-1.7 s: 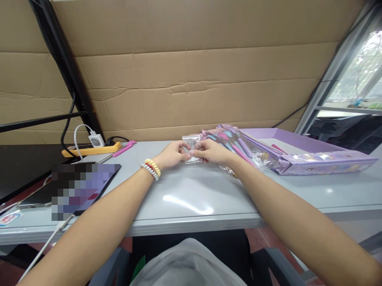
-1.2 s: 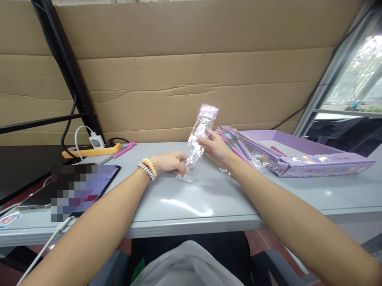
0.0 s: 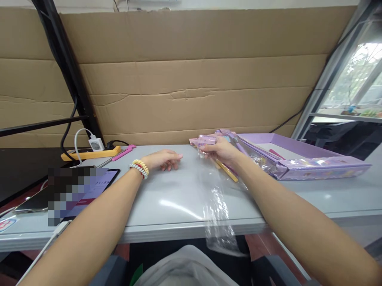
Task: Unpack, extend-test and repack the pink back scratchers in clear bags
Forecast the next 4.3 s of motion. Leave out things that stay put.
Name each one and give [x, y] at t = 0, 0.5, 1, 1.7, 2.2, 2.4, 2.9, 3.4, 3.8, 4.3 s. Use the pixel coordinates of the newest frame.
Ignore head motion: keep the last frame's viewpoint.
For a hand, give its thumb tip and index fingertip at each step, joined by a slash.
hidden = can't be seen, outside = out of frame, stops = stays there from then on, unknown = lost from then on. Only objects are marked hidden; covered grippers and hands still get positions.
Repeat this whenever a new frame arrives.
long clear plastic bag: [216, 203] [223, 227] [231, 215] [202, 215] [178, 213] [177, 215] [174, 214] [152, 221] [155, 222] [184, 200]
small purple label card: [206, 141] [194, 159] [186, 161] [186, 159] [185, 160] [186, 161] [201, 133] [194, 161] stops
left hand: [184, 156]/[180, 163] [192, 157]/[194, 156] [188, 150]/[183, 159] [193, 165]/[187, 167] [188, 168]/[190, 165] [188, 169]/[190, 164] [186, 170]/[189, 163] [187, 173]/[192, 168] [191, 173]/[192, 169] [183, 151]/[180, 158]
right hand: [200, 149]/[201, 145] [190, 170]/[192, 169] [192, 165]/[190, 156] [190, 162]/[193, 160] [189, 162]/[187, 163] [191, 161]/[191, 162] [200, 135]/[203, 138] [194, 152]/[198, 158] [190, 165]/[192, 166] [190, 160]/[192, 151]

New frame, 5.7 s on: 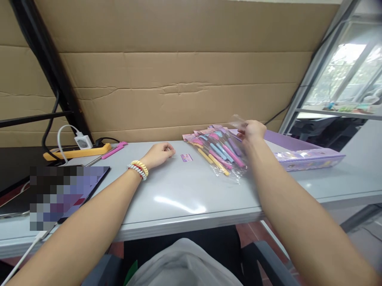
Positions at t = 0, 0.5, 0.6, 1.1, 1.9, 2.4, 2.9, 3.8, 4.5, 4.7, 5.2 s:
long clear plastic bag: [240, 124] [265, 117] hidden hidden hidden hidden hidden hidden hidden hidden hidden
small purple label card: [187, 157] [187, 157] [187, 157] [187, 157] [184, 158] [182, 158] stops
left hand: [176, 152]/[174, 154] [175, 156]/[172, 157] [175, 156]/[172, 158] [176, 158]/[173, 159] [176, 160]/[174, 161] [174, 152]/[174, 153] [178, 160]/[178, 155] [180, 165]/[182, 161] [178, 165]/[179, 161] stops
right hand: [243, 125]/[247, 122] [263, 119]/[264, 117] unknown

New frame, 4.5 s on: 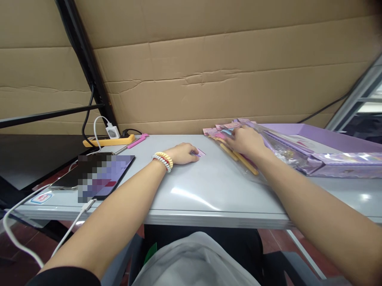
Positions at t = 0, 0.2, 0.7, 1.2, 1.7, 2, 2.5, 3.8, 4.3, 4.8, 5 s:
small purple label card: [200, 153] [200, 153] [200, 153] [199, 152] [196, 150] [195, 148] hidden hidden [194, 148] stops
clear bag with pink header: hidden hidden hidden hidden hidden hidden [203, 139] [192, 133] [179, 127] stops
pink telescopic back scratcher: hidden hidden hidden hidden hidden hidden [209, 140] [199, 138] [186, 128] stops
left hand: [199, 158]/[199, 155] [199, 158]/[198, 155] [199, 158]/[199, 155] [199, 158]/[198, 154] [199, 158]/[197, 150] [199, 157]/[194, 147] [205, 142]/[204, 146] [202, 130]/[199, 136] [181, 122]/[182, 129] stops
right hand: [226, 139]/[233, 138] [231, 141]/[236, 140] [242, 138]/[249, 136] [244, 140]/[246, 140] [243, 143]/[243, 144] [239, 141]/[241, 143] [217, 145]/[219, 146] [206, 153]/[210, 149] [223, 141]/[220, 134] [219, 144]/[217, 145] [218, 144]/[216, 145]

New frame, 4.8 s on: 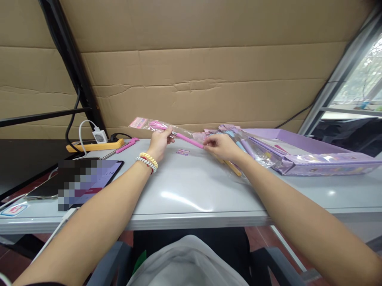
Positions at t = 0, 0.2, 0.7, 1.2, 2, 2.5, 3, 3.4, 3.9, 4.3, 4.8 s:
clear bag with pink header: [170, 131] [170, 132] [173, 131] [175, 133] [176, 131] [163, 127] [181, 156] [186, 159] [185, 156] [181, 161] [183, 162]
pink telescopic back scratcher: [177, 134] [177, 135] [179, 134] [181, 136] [191, 133] [214, 130] [222, 118] [216, 121] [207, 126] [205, 128] [204, 131]
left hand: [173, 127]/[171, 134] [173, 126]/[171, 133] [175, 125]/[173, 133] [181, 130]/[180, 138] [167, 121]/[169, 129] [146, 126]/[151, 127] [169, 132]/[170, 138] [181, 144]/[173, 144] [174, 137]/[168, 128] [177, 140]/[172, 129] [183, 146]/[180, 140]
right hand: [207, 148]/[205, 149] [206, 148]/[204, 149] [203, 146]/[203, 144] [202, 149]/[205, 150] [208, 142]/[206, 143] [222, 127]/[226, 141] [225, 118]/[230, 135] [220, 121]/[227, 139] [213, 127]/[219, 143] [211, 129]/[223, 144] [209, 130]/[219, 146]

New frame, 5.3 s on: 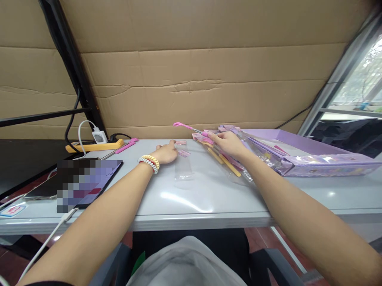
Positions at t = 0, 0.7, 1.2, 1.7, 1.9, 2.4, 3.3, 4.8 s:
pink telescopic back scratcher: [202, 133] [188, 139] [177, 134] [183, 147] [183, 147] [185, 146] [190, 138] [231, 134]
left hand: [177, 154]/[177, 145] [191, 135]/[192, 140] [183, 133]/[181, 138] [193, 150]/[194, 146] [193, 147]/[194, 146] [194, 145]/[194, 150] [189, 140]/[188, 146] [154, 137]/[151, 139]
right hand: [207, 133]/[221, 146] [199, 146]/[204, 152] [200, 148]/[203, 151] [201, 143]/[204, 151] [201, 140]/[205, 150] [204, 137]/[201, 138] [217, 128]/[215, 131] unknown

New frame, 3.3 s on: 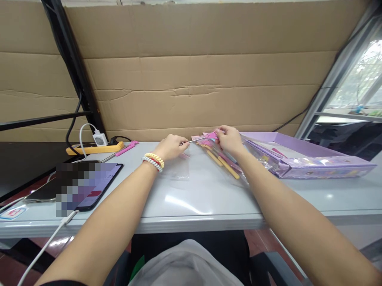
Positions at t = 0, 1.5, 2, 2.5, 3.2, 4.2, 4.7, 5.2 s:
pink telescopic back scratcher: [190, 141] [229, 137] [218, 137] [197, 137] [196, 139] [181, 139] [186, 136] [191, 132]
left hand: [188, 143]/[188, 149] [154, 140]/[151, 142] [166, 143]/[163, 146] [189, 139]/[182, 144] [193, 141]/[192, 144] [179, 139]/[178, 145] [184, 138]/[182, 144] [190, 135]/[187, 143]

